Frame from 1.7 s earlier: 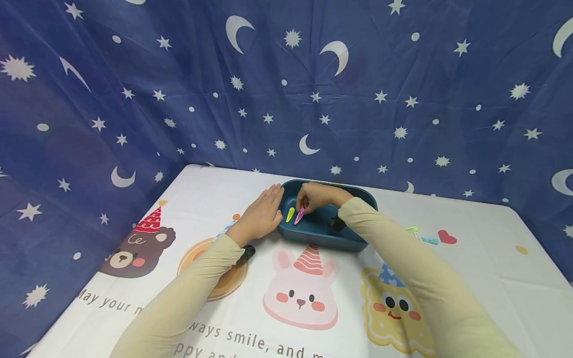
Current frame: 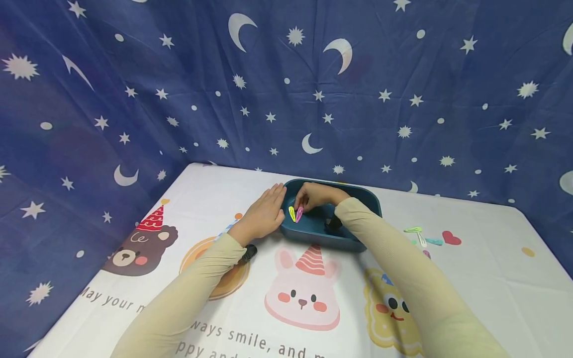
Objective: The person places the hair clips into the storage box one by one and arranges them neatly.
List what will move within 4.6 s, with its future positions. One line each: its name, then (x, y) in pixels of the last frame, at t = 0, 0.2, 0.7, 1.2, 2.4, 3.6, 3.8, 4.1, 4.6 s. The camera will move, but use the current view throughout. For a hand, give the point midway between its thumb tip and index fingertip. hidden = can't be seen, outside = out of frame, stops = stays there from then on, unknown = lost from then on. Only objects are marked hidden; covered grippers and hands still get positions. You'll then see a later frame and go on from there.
right hand: (299, 211) (299, 211) (298, 211) (298, 211) (299, 209) (303, 206) (304, 205) (304, 200) (308, 196)

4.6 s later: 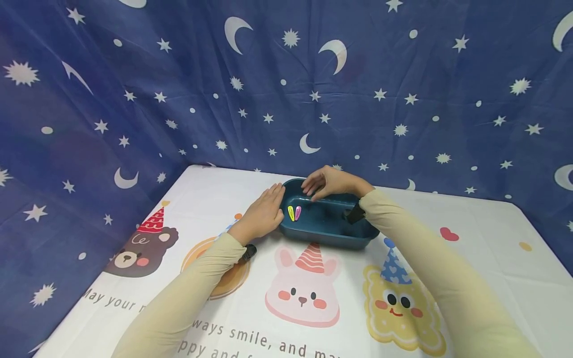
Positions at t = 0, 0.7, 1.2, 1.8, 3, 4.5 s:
right hand: (306, 195) (327, 198) (348, 201) (373, 215) (410, 243) (423, 253)

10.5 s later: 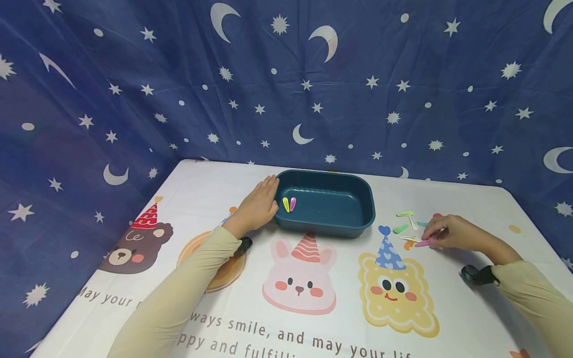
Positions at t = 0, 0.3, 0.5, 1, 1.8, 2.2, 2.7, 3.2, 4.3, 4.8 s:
pink hair clip: (424, 243) (425, 242) (424, 243) (427, 242) (431, 221) (424, 207) (400, 194) (372, 189) (328, 192) (314, 197)
right hand: (426, 244) (425, 244) (425, 245) (427, 244) (432, 223) (425, 210) (402, 196) (374, 190) (328, 190) (314, 194)

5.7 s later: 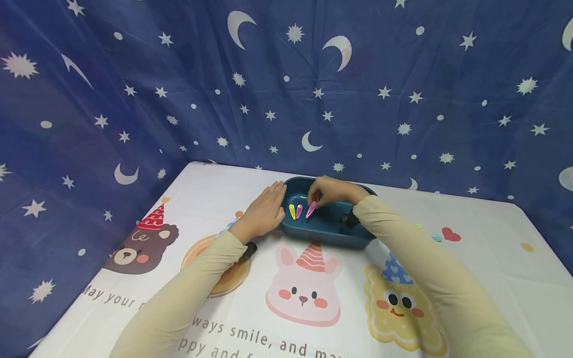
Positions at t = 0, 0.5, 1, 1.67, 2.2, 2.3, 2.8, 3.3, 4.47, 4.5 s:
right hand: (312, 207) (308, 210) (307, 209) (306, 210) (306, 209) (306, 209) (308, 207) (312, 203) (344, 199) (345, 200)

